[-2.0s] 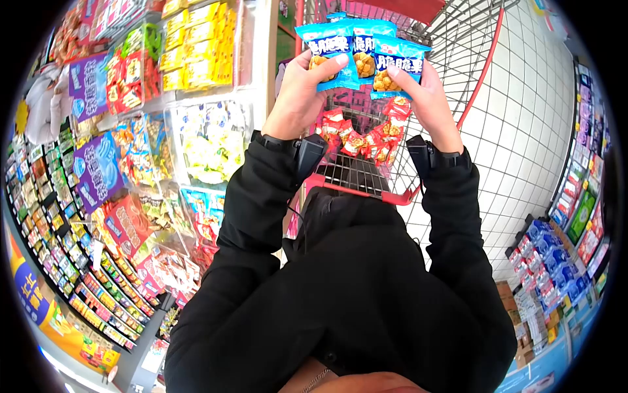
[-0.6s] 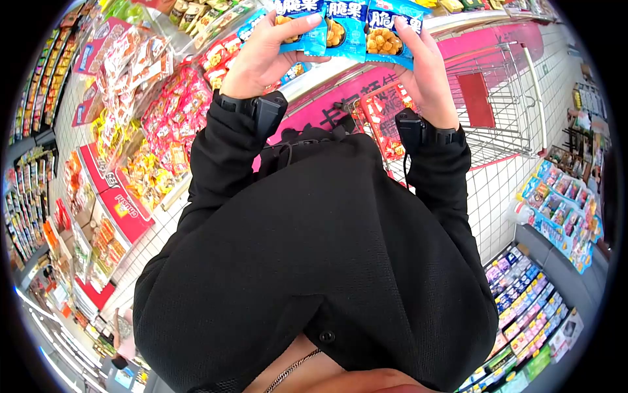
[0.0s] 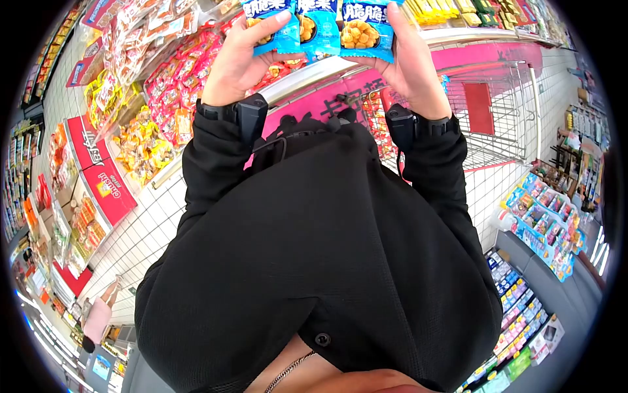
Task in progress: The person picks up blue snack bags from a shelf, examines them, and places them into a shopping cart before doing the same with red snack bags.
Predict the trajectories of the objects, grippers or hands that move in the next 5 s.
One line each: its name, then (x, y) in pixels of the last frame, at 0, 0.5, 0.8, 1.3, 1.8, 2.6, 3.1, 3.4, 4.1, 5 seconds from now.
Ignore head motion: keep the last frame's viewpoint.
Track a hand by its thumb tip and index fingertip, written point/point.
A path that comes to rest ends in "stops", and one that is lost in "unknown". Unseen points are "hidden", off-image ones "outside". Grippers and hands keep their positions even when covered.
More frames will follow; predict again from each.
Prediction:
bunch of blue snack bags: (320, 26) (282, 40) (292, 38) (321, 10) (313, 0) outside (290, 2) outside outside (272, 11)
left hand: (270, 17)/(282, 5) (241, 42)/(251, 25) (259, 35)/(267, 20) (285, 1)/outside outside outside (272, 0)/outside (273, 5)/outside outside (266, 15)/(259, 4)
right hand: (386, 5)/outside (333, 13)/(308, 9) (339, 14)/(316, 10) outside outside outside outside outside outside outside/(294, 1)

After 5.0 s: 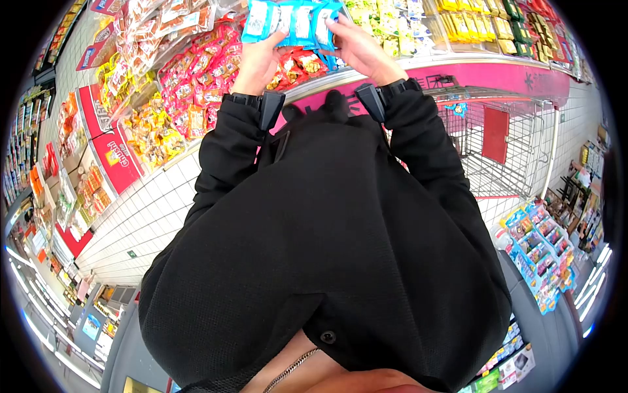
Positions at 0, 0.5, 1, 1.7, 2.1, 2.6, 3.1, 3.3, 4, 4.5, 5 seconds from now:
bunch of blue snack bags: (292, 23) (320, 6) (325, 9) (327, 17) hidden hidden hidden hidden hidden hidden hidden
left hand: (286, 29)/(279, 14) (299, 16)/outside (330, 29)/(317, 5) (314, 21)/(309, 3) (315, 28)/(313, 14) (356, 43)/(360, 24) (466, 124)/(472, 125) (460, 132)/(462, 125) (457, 107)/(462, 93) (451, 108)/(458, 106) (455, 106)/(464, 101)
right hand: (327, 19)/(318, 14) (333, 1)/outside (343, 6)/(353, 4) (334, 32)/(353, 20) (336, 45)/(340, 33) (376, 64)/(383, 54) (462, 138)/(464, 138) (460, 138)/(459, 141) (466, 107)/(467, 110) (455, 107)/(458, 112) (457, 111)/(460, 113)

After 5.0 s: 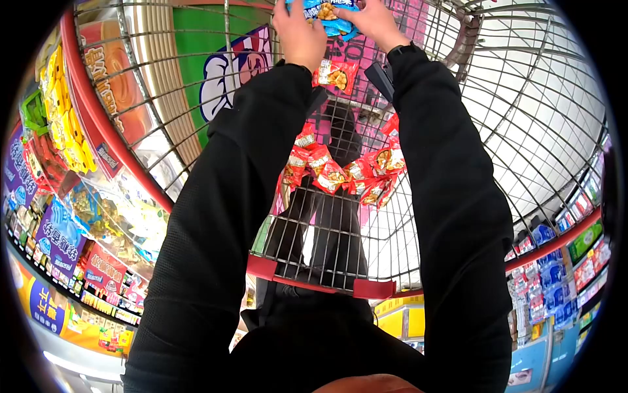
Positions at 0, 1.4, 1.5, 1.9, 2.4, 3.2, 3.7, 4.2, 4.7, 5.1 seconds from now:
bunch of blue snack bags: (329, 17) (359, 55) (363, 91) (219, 380) (155, 390) (177, 380) (189, 379) (199, 369) (193, 359) (180, 355)
left hand: (312, 16)/outside (326, 63)/(331, 41) (306, 115)/(331, 79) outside/(185, 370) (143, 389)/(135, 379) (174, 386)/(168, 380) (188, 382)/(180, 376) (194, 373)/(189, 368) (191, 362)/(183, 354) (180, 362)/(171, 351)
right hand: (332, 8)/outside (412, 45)/(420, 23) (459, 88)/(455, 41) outside outside outside/(152, 376) outside/(169, 377) (197, 378)/(179, 365) (195, 368)/(175, 358) (179, 368)/(164, 353)

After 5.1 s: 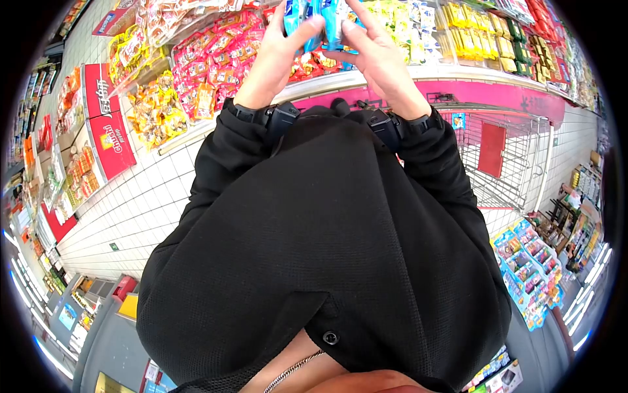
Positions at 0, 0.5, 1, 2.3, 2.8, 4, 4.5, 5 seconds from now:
bunch of blue snack bags: (316, 22) (351, 17) (361, 20) (332, 27) (332, 51) (345, 19) (351, 16) (356, 20)
left hand: (305, 15)/outside (309, 3)/outside (328, 8)/(344, 5) (302, 5)/(334, 6) (328, 47)/(321, 36) (333, 23)/(316, 9) (329, 6)/outside (325, 6)/outside
right hand: (343, 22)/outside (372, 27)/outside (374, 28)/outside (348, 34)/(350, 14) (338, 56)/(337, 42) (347, 37)/(353, 20) (359, 29)/(361, 19) (361, 33)/(360, 25)

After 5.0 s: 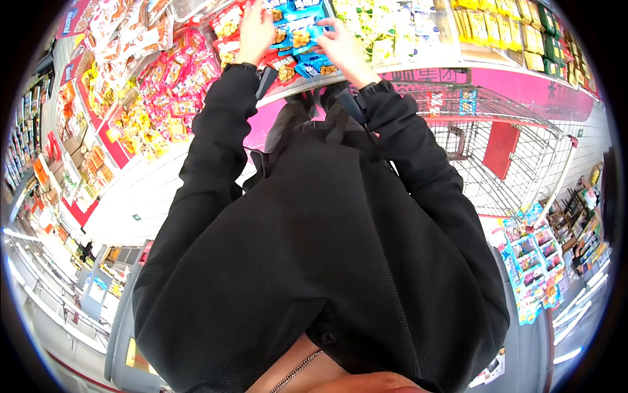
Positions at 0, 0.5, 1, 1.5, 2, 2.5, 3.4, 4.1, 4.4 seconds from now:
pair of blue snack bags: (468, 101) (468, 101) (468, 101) (468, 101) (468, 101) (468, 101) (460, 113) (457, 138) (469, 156)
left hand: (266, 10)/outside (307, 30)/(287, 3) (328, 56)/(328, 27) (342, 44)/(347, 20) (473, 150)/(478, 148) (460, 108)/(461, 100) (458, 113)/(458, 105) (453, 136)/(454, 127) (465, 154)/(468, 142)
right hand: (315, 38)/(317, 24) (328, 55)/(332, 41) (401, 166)/(404, 158) (415, 189)/(418, 183) (457, 159)/(455, 156) (466, 125)/(463, 123) (461, 117)/(463, 114) (460, 144)/(462, 139) (475, 163)/(475, 152)

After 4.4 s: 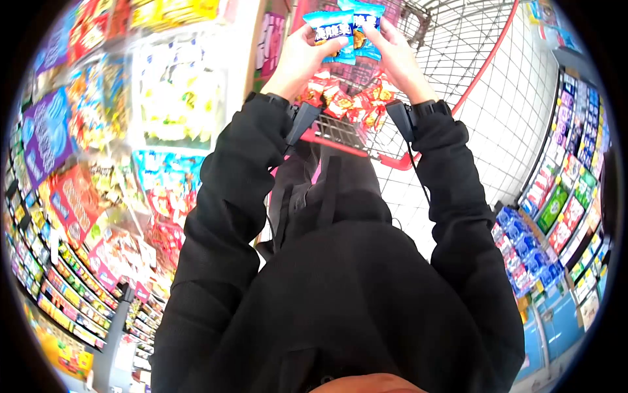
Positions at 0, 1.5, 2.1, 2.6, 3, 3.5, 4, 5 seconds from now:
pair of blue snack bags: (345, 32) (178, 311) (182, 295) (175, 299) (175, 301) (181, 298) (193, 261) (171, 182)
left hand: (344, 38)/(334, 24) (178, 325)/(173, 313) (176, 308)/(175, 297) (167, 308)/(163, 295) (177, 312)/(163, 295) (177, 308)/(172, 291) (190, 274)/(185, 252) (154, 179)/(141, 180)
right hand: (365, 24)/(355, 15) (160, 302)/(160, 294) (164, 282)/(164, 272) (164, 298)/(155, 282) (167, 300)/(151, 275) (179, 295)/(172, 276) (187, 263)/(182, 235) (178, 173)/(171, 166)

